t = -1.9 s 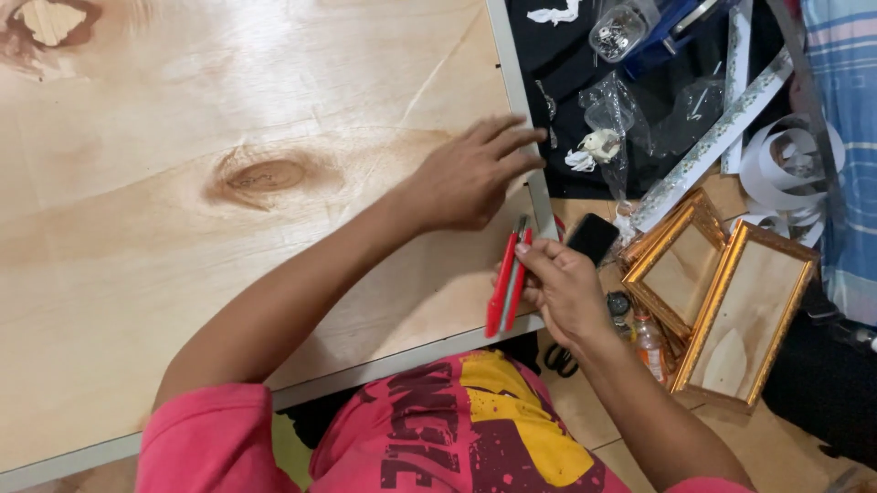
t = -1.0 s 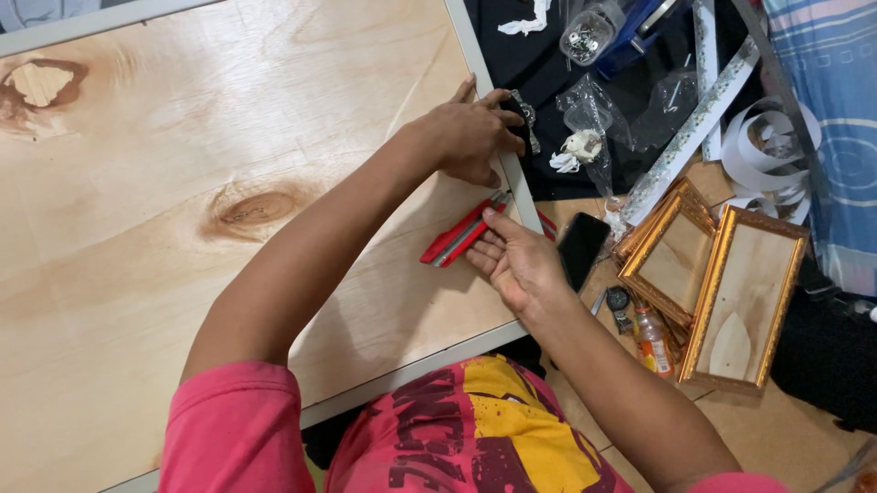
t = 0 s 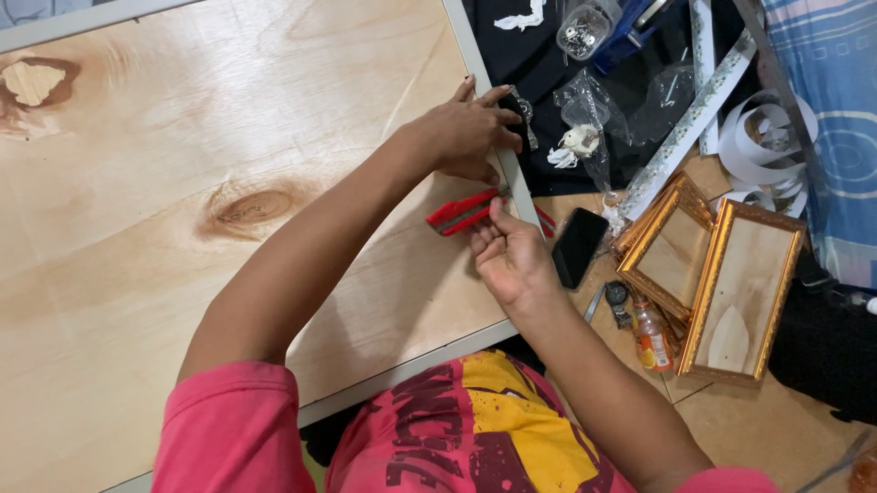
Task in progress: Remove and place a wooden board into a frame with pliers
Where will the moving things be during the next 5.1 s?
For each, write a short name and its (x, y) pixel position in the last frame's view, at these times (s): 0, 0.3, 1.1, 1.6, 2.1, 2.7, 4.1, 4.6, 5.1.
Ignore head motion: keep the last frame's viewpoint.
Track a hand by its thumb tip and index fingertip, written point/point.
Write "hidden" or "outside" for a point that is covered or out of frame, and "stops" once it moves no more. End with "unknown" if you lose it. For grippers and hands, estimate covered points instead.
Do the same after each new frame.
large grey frame with plywood backing: (222, 205) (214, 210) (190, 216) (190, 216) (190, 216) (190, 216) (190, 216) (192, 229) (201, 215)
red utility knife: (463, 212) (478, 250) (394, 125) (388, 108) (382, 100) (384, 84) (364, 13) outside outside
left hand: (498, 187)/(521, 154) (500, 190)/(523, 157) (379, 140)/(347, 65) (434, 219)/(381, 152) (428, 221)/(378, 155) (428, 223)/(377, 157) (419, 235)/(377, 166) (351, 31)/outside outside
right hand: (490, 203)/(490, 197) (504, 224)/(490, 226) (407, 100)/(409, 110) (406, 83)/(408, 98) (404, 79)/(404, 93) (404, 53)/(394, 66) outside outside outside

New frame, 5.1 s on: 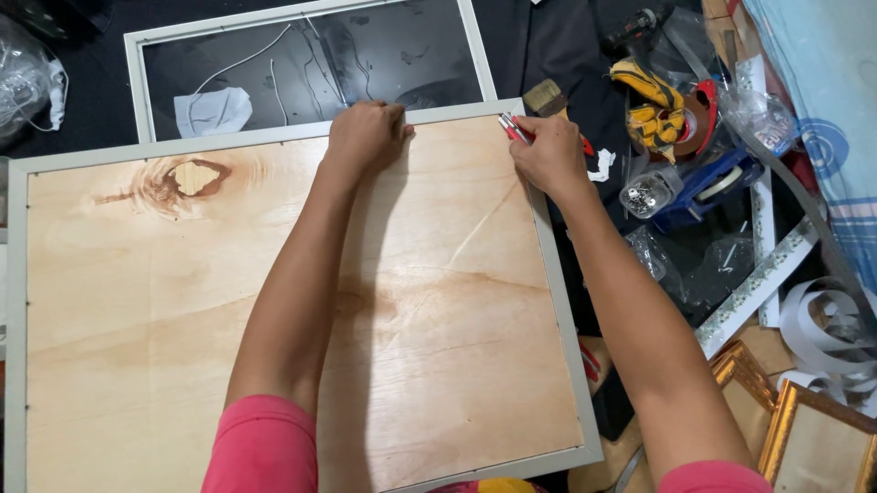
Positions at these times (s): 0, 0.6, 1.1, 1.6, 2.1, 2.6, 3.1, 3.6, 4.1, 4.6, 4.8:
large grey frame with plywood backing: (290, 297) (287, 296) (296, 309) (275, 310) (292, 314) (313, 293) (337, 283) (321, 307) (328, 318) (340, 318) (333, 313)
red utility knife: (517, 131) (536, 122) (512, 125) (514, 128) (576, 281) (590, 260) (600, 267) hidden hidden hidden hidden
left hand: (408, 128)/(402, 116) (403, 123)/(397, 117) (389, 146)/(368, 105) (226, 206)/(181, 164) (27, 375)/outside (16, 377)/(44, 405) (40, 393)/(63, 406) (321, 346)/(284, 293) (573, 439)/(585, 375) (598, 464)/(613, 386) (590, 463)/(599, 380)
right hand: (517, 141)/(515, 117) (526, 133)/(531, 123) (504, 135)/(528, 139) (496, 138)/(516, 136) (559, 284)/(566, 296) (567, 263)/(579, 270) (584, 261)/(590, 271) (572, 288)/(575, 277) (664, 427)/(615, 386) (607, 451)/(606, 394) (605, 448)/(600, 388)

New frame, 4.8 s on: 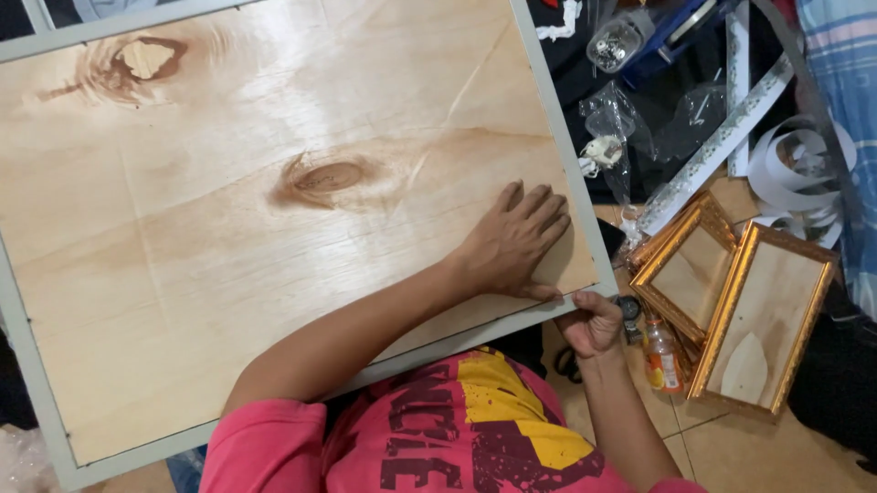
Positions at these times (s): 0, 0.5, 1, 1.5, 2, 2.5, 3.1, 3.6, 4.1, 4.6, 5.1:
large grey frame with plywood backing: (281, 185) (276, 177) (275, 179) (286, 184) (282, 196) (281, 186) (278, 186) (276, 184) (295, 209) stops
left hand: (557, 298)/(564, 219) (554, 303)/(572, 230) (562, 294)/(583, 232) outside outside/(6, 238) outside/(18, 225) outside/(3, 228) outside/(7, 225) (216, 47)/(163, 1) outside outside
right hand: (576, 297)/(572, 246) (590, 276)/(581, 241) (594, 264)/(573, 243) (545, 101)/(542, 92) (511, 37)/(500, 50) (519, 52)/(506, 56) (513, 48)/(496, 57) outside outside outside outside

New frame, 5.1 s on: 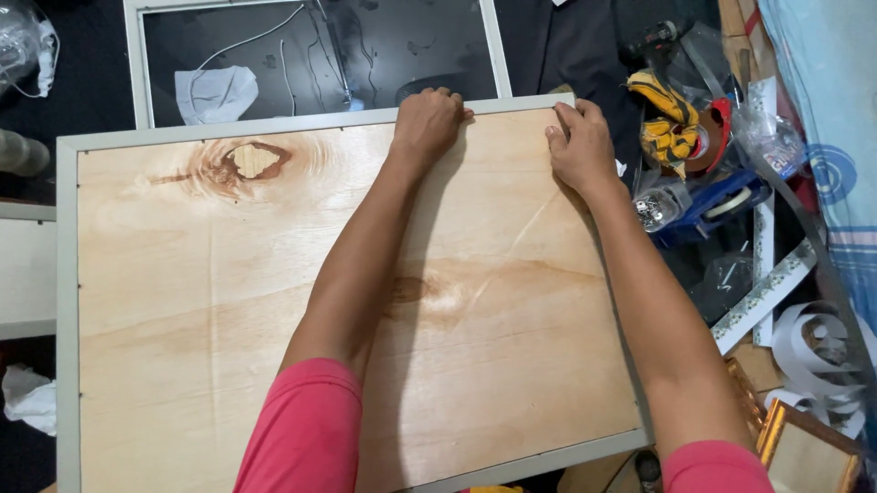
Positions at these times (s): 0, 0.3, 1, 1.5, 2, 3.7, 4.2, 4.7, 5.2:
large grey frame with plywood backing: (349, 294) (350, 299) (346, 306) (347, 308) (363, 296) (348, 288) (349, 292) (341, 277) (349, 281)
left hand: (471, 108)/(453, 114) (388, 129)/(372, 72) (335, 127)/(313, 136) (334, 130)/(309, 141) (78, 277)/(43, 279) unknown
right hand: (551, 127)/(560, 103) (499, 125)/(503, 92) (451, 121)/(448, 108) (453, 119)/(448, 113) (628, 207)/(633, 214) (636, 338)/(621, 339) (629, 348)/(623, 354) (643, 432)/(624, 386) (637, 439)/(622, 384)

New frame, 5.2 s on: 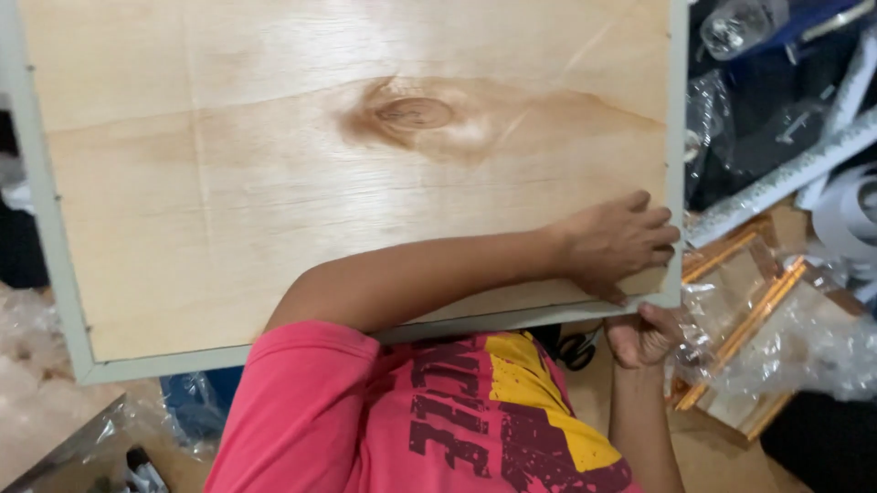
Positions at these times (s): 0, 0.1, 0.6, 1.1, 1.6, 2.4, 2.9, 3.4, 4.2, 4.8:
large grey frame with plywood backing: (359, 120) (358, 114) (350, 107) (355, 116) (357, 136) (374, 164) (382, 155) (386, 176) (362, 179) (311, 216)
left hand: (618, 299)/(661, 251) (614, 302)/(663, 252) (611, 296)/(660, 253) (610, 296)/(655, 251) (614, 312)/(660, 264) (14, 113)/(57, 121) outside/(42, 95) (38, 127)/(91, 139) (18, 343)/(76, 319) (104, 347)/(82, 338)
right hand: (651, 306)/(645, 255) (644, 306)/(638, 256) (643, 299)/(646, 255) (653, 287)/(647, 277) (657, 291)/(652, 292) (627, 81)/(667, 69) (656, 87)/(666, 88) (652, 111)/(635, 108) (473, 113)/(479, 130) (167, 339)/(139, 322)

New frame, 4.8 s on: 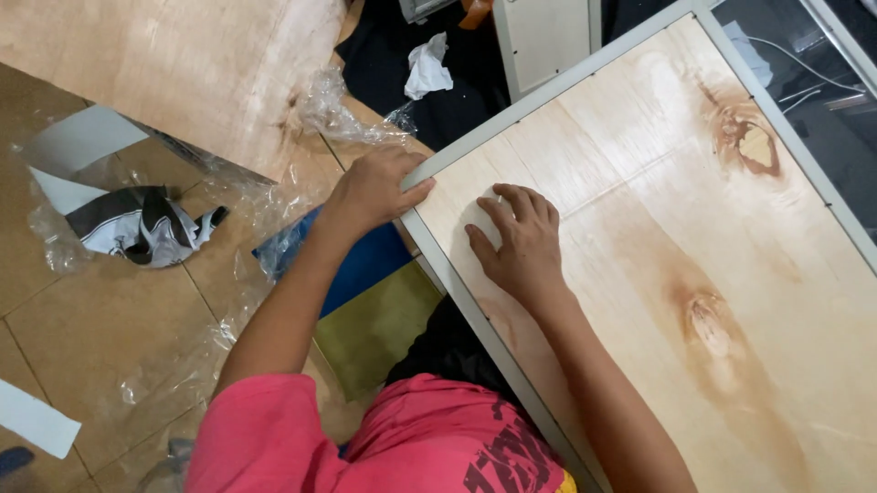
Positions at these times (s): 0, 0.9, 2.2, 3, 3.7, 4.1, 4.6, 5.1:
large grey frame with plywood backing: (685, 308) (693, 300) (691, 288) (690, 296) (671, 297) (668, 280) (698, 281) (681, 269)
left hand: (434, 180)/(425, 158) (522, 123)/(495, 117) (599, 65)/(561, 75) (682, 16)/(641, 34) (676, 49)/(608, 70) (843, 128)/(854, 79) outside (873, 483)/outside
right hand: (473, 227)/(479, 201) (476, 221)/(481, 200) (502, 212)/(510, 198) (521, 222)/(523, 198) (860, 322)/outside outside outside outside

